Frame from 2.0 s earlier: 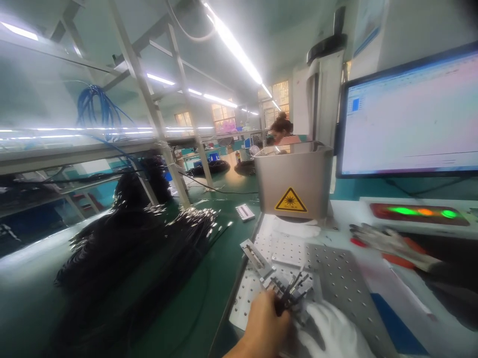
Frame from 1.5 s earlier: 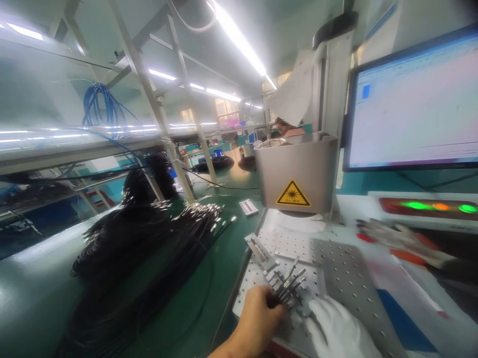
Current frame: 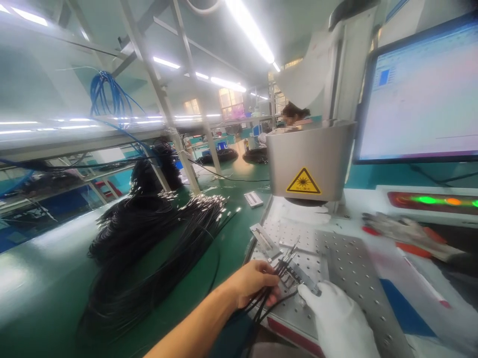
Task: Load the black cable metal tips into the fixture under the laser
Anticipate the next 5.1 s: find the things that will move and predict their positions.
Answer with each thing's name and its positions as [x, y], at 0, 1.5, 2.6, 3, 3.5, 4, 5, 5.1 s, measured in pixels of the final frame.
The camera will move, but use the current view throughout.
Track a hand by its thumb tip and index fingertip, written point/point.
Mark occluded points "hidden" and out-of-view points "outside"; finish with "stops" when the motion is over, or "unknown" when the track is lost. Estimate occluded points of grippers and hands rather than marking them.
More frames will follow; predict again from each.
bunch of black cables with metal tips: [275, 281] [276, 286] [280, 291] [272, 287] [273, 289] [274, 291] [268, 288] [269, 287]
left hand: [281, 284]/[275, 280] [271, 290]/[267, 296] [265, 297]/[268, 299] [264, 278]/[263, 277] [259, 283]/[256, 285] [258, 288]/[256, 295] [252, 274]/[254, 274] [260, 273]/[261, 273]
right hand: [320, 293]/[307, 289] [317, 301]/[292, 285] [313, 293]/[291, 285] [311, 300]/[286, 281] [310, 294]/[289, 281] [310, 293]/[287, 280] [299, 290]/[278, 275] [299, 285]/[278, 275]

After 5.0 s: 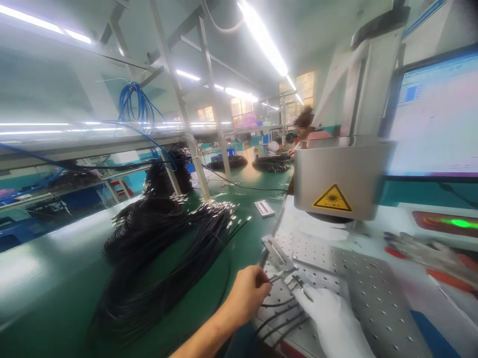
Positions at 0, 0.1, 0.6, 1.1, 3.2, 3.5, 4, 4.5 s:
bunch of black cables with metal tips: [282, 303] [283, 302] [287, 306] [287, 307] hidden [300, 302] stops
left hand: [266, 286]/[268, 286] [275, 285]/[276, 286] [281, 292]/[282, 293] [282, 295]/[280, 295] unknown
right hand: [316, 310]/[292, 290] [315, 304]/[292, 290] [312, 300]/[296, 292] [314, 302]/[293, 288] [316, 283]/[300, 266] [320, 279]/[302, 264] stops

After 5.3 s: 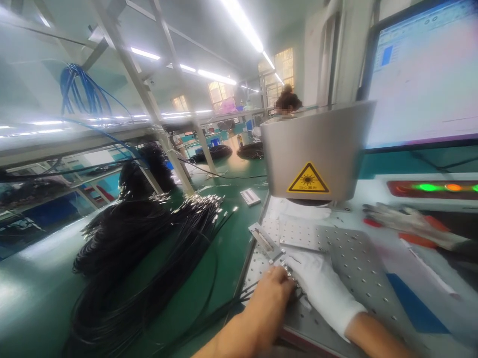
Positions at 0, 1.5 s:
left hand: [288, 300]/[294, 300] [301, 318]/[306, 300]

